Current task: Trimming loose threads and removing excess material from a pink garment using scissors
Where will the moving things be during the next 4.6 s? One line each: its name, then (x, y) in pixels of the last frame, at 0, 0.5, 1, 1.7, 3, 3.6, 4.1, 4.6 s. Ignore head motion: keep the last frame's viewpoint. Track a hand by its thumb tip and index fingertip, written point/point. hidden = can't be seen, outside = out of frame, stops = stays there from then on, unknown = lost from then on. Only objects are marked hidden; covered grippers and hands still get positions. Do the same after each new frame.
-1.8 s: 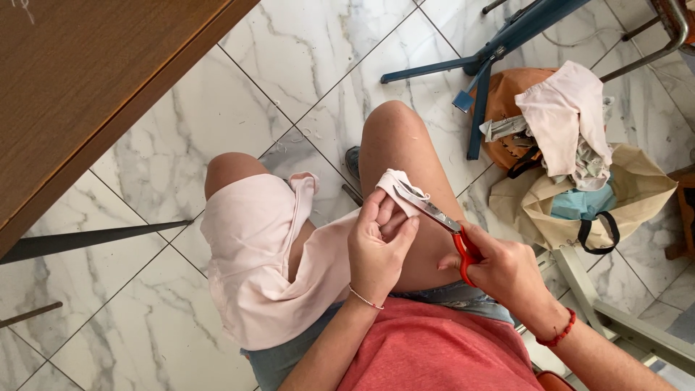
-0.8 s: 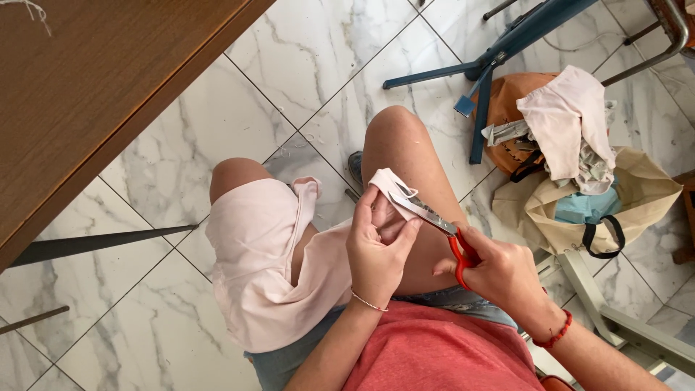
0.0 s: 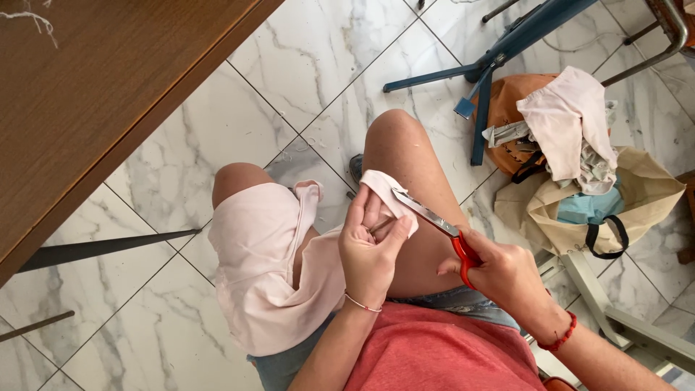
red-handled scissors: (454, 235) (441, 228) (446, 233) (437, 226) (456, 230) (467, 233) (456, 233) (469, 230)
left hand: (407, 220)/(371, 182) (414, 223)/(374, 181) (403, 216)/(364, 181) (409, 223)/(362, 183) (424, 236)/(422, 221) (416, 217)/(386, 188) (410, 213)/(380, 184) (403, 209)/(369, 179)
right hand: (441, 264)/(461, 247) (422, 261)/(450, 236) (436, 266)/(449, 232) (426, 259)/(443, 231) (436, 250)/(445, 235) (451, 269)/(472, 238) (441, 264)/(459, 234) (453, 260)/(474, 232)

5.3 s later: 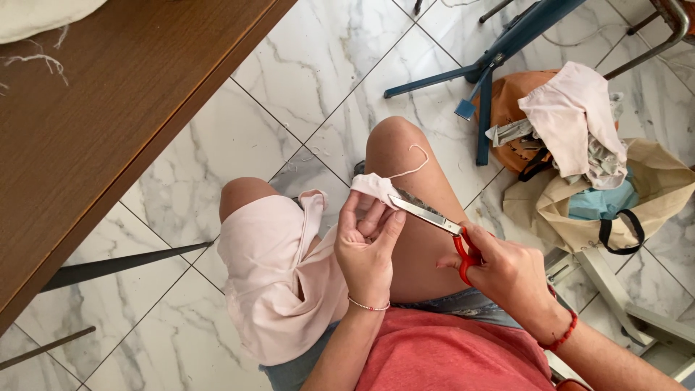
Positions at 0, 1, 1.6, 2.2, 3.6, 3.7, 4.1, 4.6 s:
red-handled scissors: (458, 232) (545, 155) (450, 220) (467, 278) (470, 316) stops
left hand: (400, 216)/(363, 186) (421, 233)/(380, 190) (406, 221)/(347, 184) (352, 224)/(370, 189) (356, 261)/(373, 274) (355, 260)/(371, 275) (383, 242)/(379, 261) (372, 220)/(350, 216)
right hand: (439, 259)/(468, 240) (472, 179)/(503, 171) (442, 244)/(458, 215) (494, 291)/(481, 287) (451, 233)/(456, 236) (460, 238)/(463, 236) (417, 281)/(425, 256) (224, 66)/outside

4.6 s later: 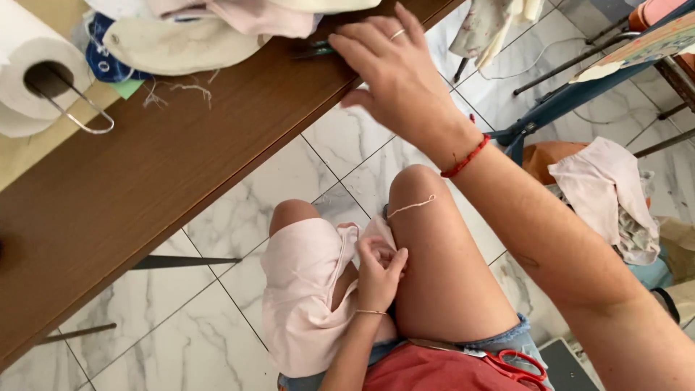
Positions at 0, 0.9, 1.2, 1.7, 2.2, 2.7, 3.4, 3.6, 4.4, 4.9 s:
pale pink garment: (313, 293) (316, 290) (315, 287) (318, 283) (316, 283) (316, 285) (319, 285) stops
small green thread snips: (316, 49) (469, 247) (455, 261) (448, 252) (442, 276) (448, 277) (449, 291) (445, 282) stops
left hand: (406, 251)/(386, 245) (405, 269)/(402, 260) (409, 286)/(393, 265) (394, 269)/(398, 273) (400, 273)/(409, 275) (398, 271)/(404, 273) (388, 256)/(395, 261) (395, 261)/(401, 264) stops
right hand: (329, 107)/(336, 40) (440, 247)/(457, 265) (411, 276)/(451, 274) (442, 263)/(438, 248) (431, 282)/(433, 278) (433, 284)/(442, 277) (434, 295)/(447, 287) (432, 287)/(446, 286) (433, 283)/(446, 285) (432, 277)/(438, 279)

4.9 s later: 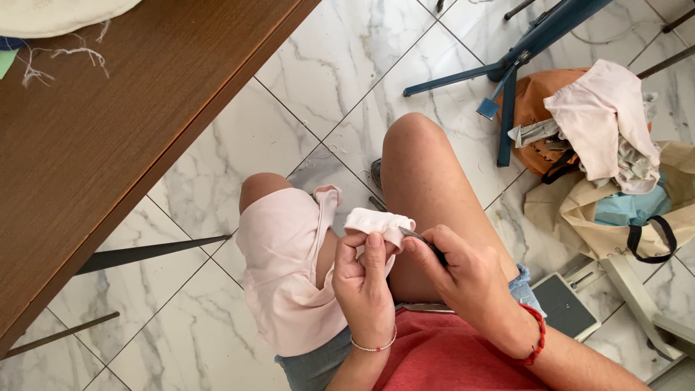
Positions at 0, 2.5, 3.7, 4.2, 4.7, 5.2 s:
pale pink garment: (293, 269) hidden (608, 132) stops
small green thread snips: (427, 244) hidden hidden hidden hidden (614, 198)
left hand: (373, 238)/(379, 240) (389, 226)/(401, 229) unknown

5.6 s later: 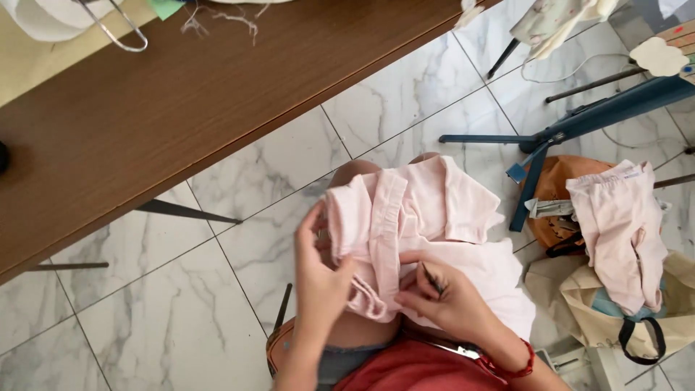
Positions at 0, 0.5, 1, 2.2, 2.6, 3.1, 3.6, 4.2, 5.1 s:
small green thread snips: (433, 282) (423, 265) (433, 239) (422, 258) (410, 262) (417, 257) (412, 261) (428, 264) (419, 258)
bunch of pink baby pants: (424, 239) (413, 232) (412, 229) (417, 227) stops
left hand: (352, 257)/(322, 204) (374, 257)/(353, 246) (395, 270)/(385, 238) (404, 275)/(394, 241) stops
right hand: (399, 296)/(438, 294) (389, 273)/(423, 286) (391, 258)/(431, 261) (424, 262)/(426, 269) (411, 268)/(416, 271) (413, 264)/(426, 264) (410, 270)/(418, 269) (395, 275)/(407, 236) (415, 260)/(421, 267)

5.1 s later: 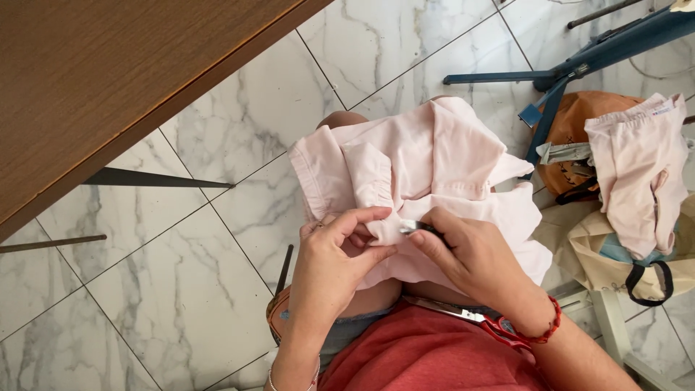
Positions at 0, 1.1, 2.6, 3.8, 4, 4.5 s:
small green thread snips: (419, 228) (413, 222) (405, 243) (413, 248) (409, 250) (451, 238)
left hand: (401, 254)/(386, 213) (329, 223)/(348, 233) (358, 222)/(362, 225) (374, 228)/(375, 238) stops
right hand: (415, 232)/(422, 237) (376, 224)/(391, 231) (393, 253)/(405, 238) (402, 263)/(428, 257) (399, 265)/(424, 261) (408, 254)/(418, 211)

